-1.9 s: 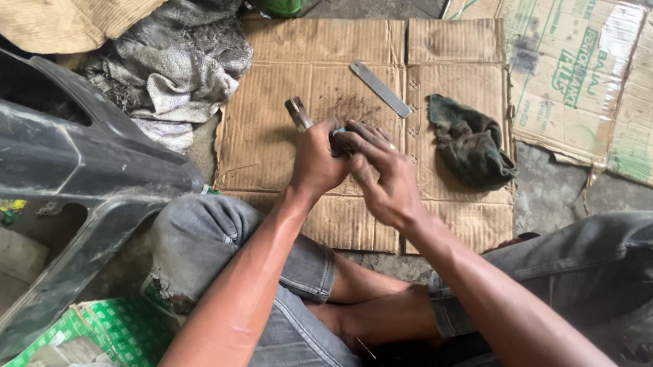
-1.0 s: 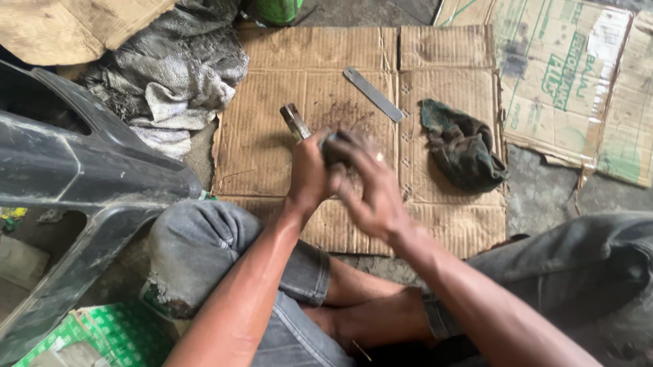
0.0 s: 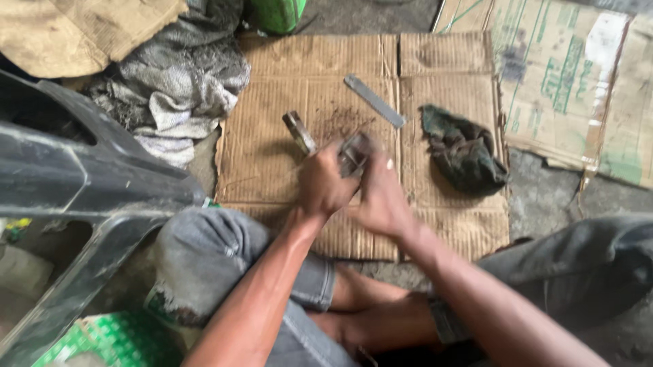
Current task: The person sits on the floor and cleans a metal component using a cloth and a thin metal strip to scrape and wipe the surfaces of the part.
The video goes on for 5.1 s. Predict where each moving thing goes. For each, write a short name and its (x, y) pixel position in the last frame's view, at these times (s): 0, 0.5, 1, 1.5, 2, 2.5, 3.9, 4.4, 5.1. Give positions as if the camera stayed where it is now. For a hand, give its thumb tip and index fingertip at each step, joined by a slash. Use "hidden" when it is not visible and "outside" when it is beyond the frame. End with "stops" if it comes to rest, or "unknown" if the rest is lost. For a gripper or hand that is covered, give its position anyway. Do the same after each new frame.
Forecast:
curved metal brake shoe: (351, 158) (341, 166) (346, 157) (349, 156) (337, 157) (350, 152) (330, 153) (313, 166) (320, 164)
small blue-green piece of sandpaper: (361, 144) (350, 155) (358, 145) (364, 144) (344, 152) (367, 146) (350, 149) (326, 153) (341, 145)
left hand: (363, 165)/(353, 150) (346, 163)/(345, 157) (359, 167)/(351, 146) (360, 166)/(347, 158) (353, 162)/(346, 152) (355, 159)/(348, 150) (336, 160)/(324, 160) (327, 160)/(324, 161) (341, 168)/(329, 159)
right hand: (334, 202)/(368, 132) (322, 226)/(354, 155) (334, 198)/(359, 148) (334, 182)/(367, 138) (319, 213)/(350, 156) (338, 175)/(369, 136) (319, 196)/(354, 134) (314, 239)/(324, 158) (318, 216)/(336, 143)

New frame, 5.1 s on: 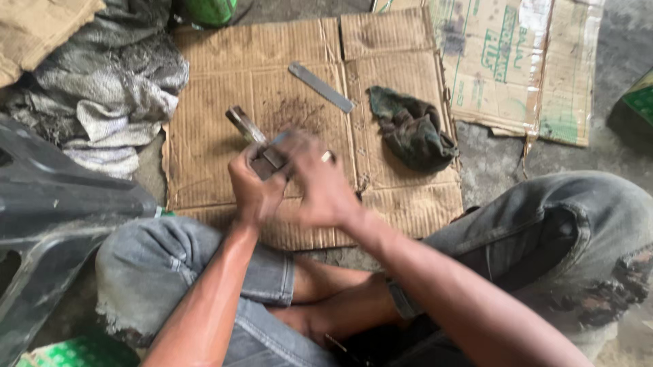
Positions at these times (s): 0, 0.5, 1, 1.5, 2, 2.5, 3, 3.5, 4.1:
curved metal brake shoe: (268, 161) (260, 169) (281, 151) (295, 153) (295, 158) (298, 158) (304, 174) (312, 181) (318, 172)
small blue-green piece of sandpaper: (283, 140) (265, 157) (296, 142) (309, 141) (306, 146) (318, 145) (319, 160) (327, 162) (338, 159)
left hand: (290, 163)/(278, 155) (280, 158)/(276, 156) (294, 157)/(283, 148) (302, 159)/(287, 159) (298, 168)/(296, 155) (302, 163)/(295, 158) (279, 142)/(321, 162) (308, 155)/(328, 163) (311, 179)/(318, 153)
right hand: (265, 215)/(278, 138) (261, 238)/(260, 160) (276, 203)/(299, 128) (277, 177)/(308, 128) (281, 185)/(308, 134) (323, 134)/(322, 142) (320, 153)/(320, 139) (327, 152)/(313, 137) (339, 142)/(330, 135)

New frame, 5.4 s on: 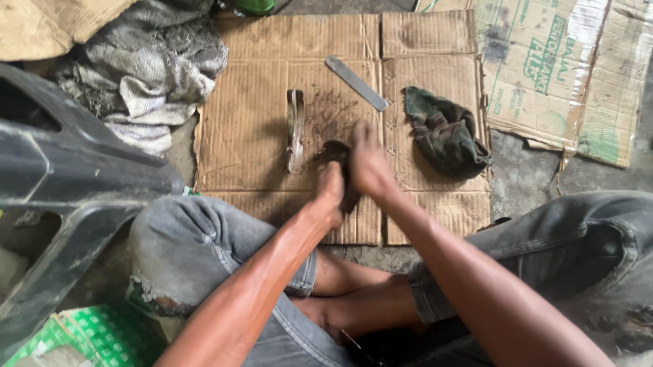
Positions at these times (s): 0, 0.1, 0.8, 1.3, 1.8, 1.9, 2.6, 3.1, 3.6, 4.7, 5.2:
curved metal brake shoe: (345, 173) (335, 158) (335, 155) (337, 174) (338, 173) (343, 177) (336, 155) (347, 165) (331, 157) (343, 169) (335, 157)
left hand: (339, 165)/(353, 170) (336, 164)/(351, 170) (331, 153)/(355, 153) (329, 156)/(354, 157) (330, 155)/(356, 155) (332, 155)/(359, 155) (330, 152)/(358, 147) (332, 158)/(356, 153) (336, 155)/(355, 161) (340, 154)/(356, 157) (335, 144)/(353, 147)
right hand: (352, 125)/(362, 116) (341, 154)/(363, 132) (337, 150)/(363, 127) (335, 156)/(349, 120) (337, 162)/(349, 129) (345, 156)/(352, 120) (330, 151)/(360, 121) (337, 145)/(352, 106) (341, 172)/(361, 140) (330, 153)/(334, 117) (341, 153)/(357, 124)

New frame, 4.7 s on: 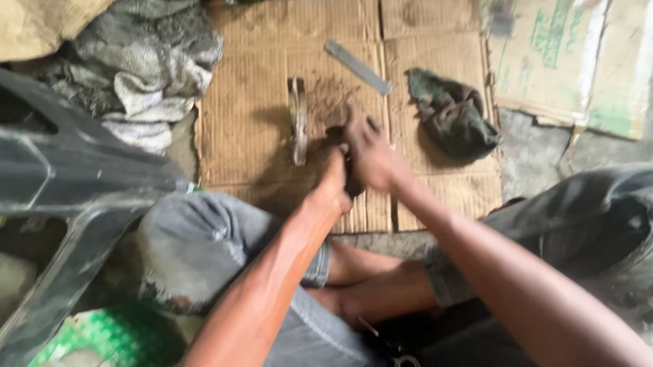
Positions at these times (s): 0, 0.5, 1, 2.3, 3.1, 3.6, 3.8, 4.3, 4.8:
curved metal brake shoe: (347, 158) (339, 146) (345, 154) (335, 152) (332, 173) (332, 155) (338, 169) (331, 158) (337, 164)
left hand: (344, 142)/(360, 145) (338, 133)/(357, 135) (338, 134)/(355, 141) (338, 138)/(354, 146) (339, 140)/(355, 136) (330, 139)/(349, 138) (338, 138)/(354, 147) (329, 143)/(347, 143) (341, 140)/(351, 147)
right hand: (334, 142)/(337, 104) (346, 142)/(361, 110) (344, 127)/(348, 101) (335, 150)/(358, 118) (322, 128)/(340, 88) (328, 164)/(351, 127) (332, 125)/(354, 94) (327, 179)/(350, 136) (335, 148)/(336, 114)

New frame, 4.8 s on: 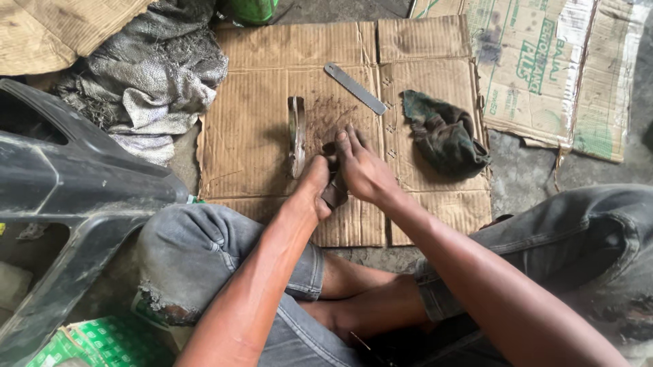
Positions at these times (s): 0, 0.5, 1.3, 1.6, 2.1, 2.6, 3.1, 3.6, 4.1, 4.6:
curved metal brake shoe: (334, 175) (327, 166) (327, 178) (337, 173) (339, 170) (342, 167) (340, 163) (343, 162) (345, 165) (344, 159)
small blue-green piece of sandpaper: hidden hidden hidden (379, 167) (362, 170) (349, 171) (345, 184) (349, 188) (360, 189) (348, 189)
left hand: (338, 152)/(347, 159) (331, 149)/(344, 156) (335, 154)/(340, 159) (338, 161)/(344, 174) (342, 154)/(349, 158) (338, 153)/(348, 164) (336, 151)/(351, 155) stops
right hand: (332, 159)/(334, 128) (331, 181)/(343, 149) (339, 134)/(342, 137) (373, 151)/(386, 118) (365, 163)/(369, 158) (352, 162)/(355, 162) (346, 173)/(354, 177) (352, 179)/(357, 180) (354, 183)/(360, 181) (345, 181)/(347, 176)

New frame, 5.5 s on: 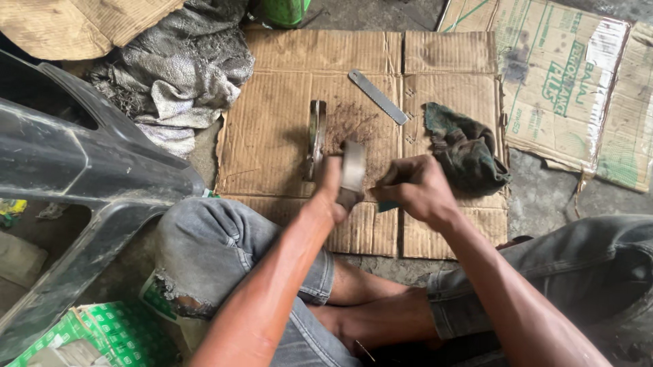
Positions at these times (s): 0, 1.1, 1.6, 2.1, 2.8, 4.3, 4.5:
small blue-green piece of sandpaper: (386, 199) (380, 176) (376, 171) (372, 169) (366, 169) (380, 163) (378, 162)
left hand: (345, 158)/(357, 165) (345, 145)/(359, 156) (348, 147)/(361, 159) (345, 152)/(361, 160) (339, 149)/(354, 157) (352, 148)/(371, 168) (352, 151)/(363, 181)
right hand: (379, 192)/(381, 191) (383, 174)/(371, 163) (366, 166)/(371, 184) (372, 167)/(364, 176) (366, 169)/(361, 176) (380, 157)/(381, 163) (378, 158)/(376, 164)

